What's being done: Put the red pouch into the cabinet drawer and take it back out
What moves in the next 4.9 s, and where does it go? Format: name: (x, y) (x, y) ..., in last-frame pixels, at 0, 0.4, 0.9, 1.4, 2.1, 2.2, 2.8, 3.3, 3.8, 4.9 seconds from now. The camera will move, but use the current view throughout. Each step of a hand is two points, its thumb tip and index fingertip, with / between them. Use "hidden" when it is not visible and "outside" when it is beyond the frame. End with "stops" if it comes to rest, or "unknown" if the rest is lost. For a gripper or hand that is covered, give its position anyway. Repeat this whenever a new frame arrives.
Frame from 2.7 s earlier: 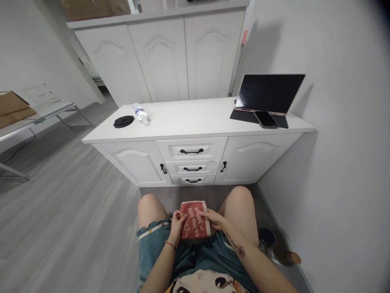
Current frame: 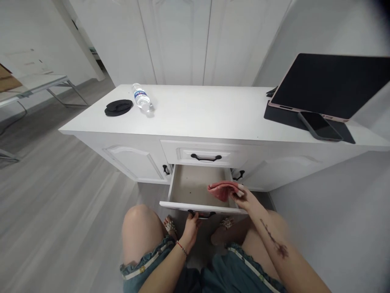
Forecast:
red cloth pouch with white lettering: (225, 191) (201, 184) (187, 190) (188, 173) (204, 172) (208, 173) (214, 182) (210, 197) (191, 195) (211, 179)
right hand: (235, 182)/(235, 181) (198, 191)/(194, 186) (188, 198)/(182, 201) (189, 179)/(181, 176) (207, 175)/(200, 171) (210, 176)/(204, 171) (216, 191)/(211, 192) (209, 208)/(203, 207) (188, 206)/(184, 204) (204, 178)/(204, 176)

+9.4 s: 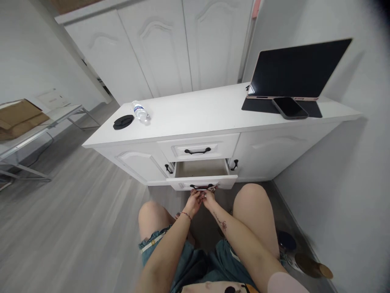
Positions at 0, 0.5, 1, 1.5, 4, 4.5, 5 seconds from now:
red cloth pouch with white lettering: (206, 190) (180, 190) (184, 187) (200, 187) hidden (207, 196) (204, 186)
white drawer with black handle: (202, 184) (202, 184) (202, 184) (202, 184) (201, 167) stops
left hand: (201, 192)/(198, 190) (184, 211)/(184, 208) (190, 214)/(189, 212) (194, 199)/(193, 196) (198, 173)/(200, 176) (197, 189)/(200, 193) (193, 180)/(196, 179)
right hand: (203, 186)/(206, 189) (187, 189)/(185, 186) (193, 189)/(192, 183) (211, 186)/(211, 181) unknown

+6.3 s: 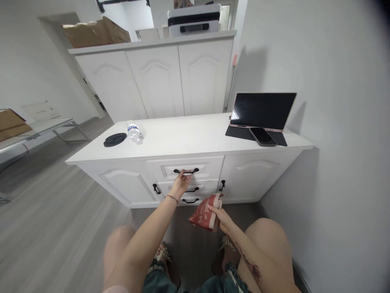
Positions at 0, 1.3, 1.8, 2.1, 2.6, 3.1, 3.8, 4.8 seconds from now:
red cloth pouch with white lettering: (207, 212) (233, 211) (212, 174) (208, 179) (176, 176) (167, 193) hidden (199, 169)
white drawer with black handle: (186, 170) (186, 204) (187, 212) (187, 215) stops
left hand: (183, 170)/(184, 171) (182, 208)/(183, 210) (181, 212)/(182, 215) (181, 218)/(182, 220) stops
right hand: (207, 206)/(207, 205) (239, 200)/(234, 200) (215, 170)/(214, 167) (208, 175)/(209, 171) (179, 182)/(174, 180) (167, 205)/(159, 208) unknown

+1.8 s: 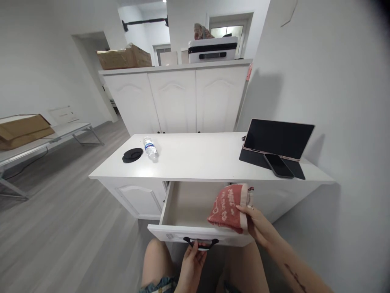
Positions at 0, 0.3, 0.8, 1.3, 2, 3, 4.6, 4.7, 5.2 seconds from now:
red cloth pouch with white lettering: (232, 208) (227, 212) (190, 198) (181, 215) hidden (211, 189) (204, 219) (196, 219) (185, 213)
left hand: (197, 240)/(197, 243) (196, 246)/(197, 248) (196, 248)/(197, 248) (196, 248)/(197, 251) stops
right hand: (235, 205)/(232, 199) (226, 208)/(227, 202) (193, 205)/(188, 201) (181, 228)/(173, 229) unknown

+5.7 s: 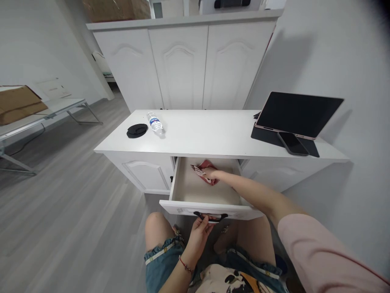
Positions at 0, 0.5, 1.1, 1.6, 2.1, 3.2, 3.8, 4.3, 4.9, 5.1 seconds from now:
red cloth pouch with white lettering: (203, 181) (215, 174) (277, 177) (215, 184) (180, 190) (227, 194) (238, 198) (231, 203) (189, 205) (179, 205)
white drawer with black handle: (211, 212) (211, 209) (210, 197) stops
left hand: (207, 217)/(208, 218) (207, 213)/(208, 215) (207, 199)/(206, 202) (207, 199)/(205, 196) (202, 203)/(201, 198) (205, 202)/(202, 201) (205, 204)/(201, 201) (206, 205)/(202, 201) (194, 215)/(193, 212) (186, 225)/(184, 225)

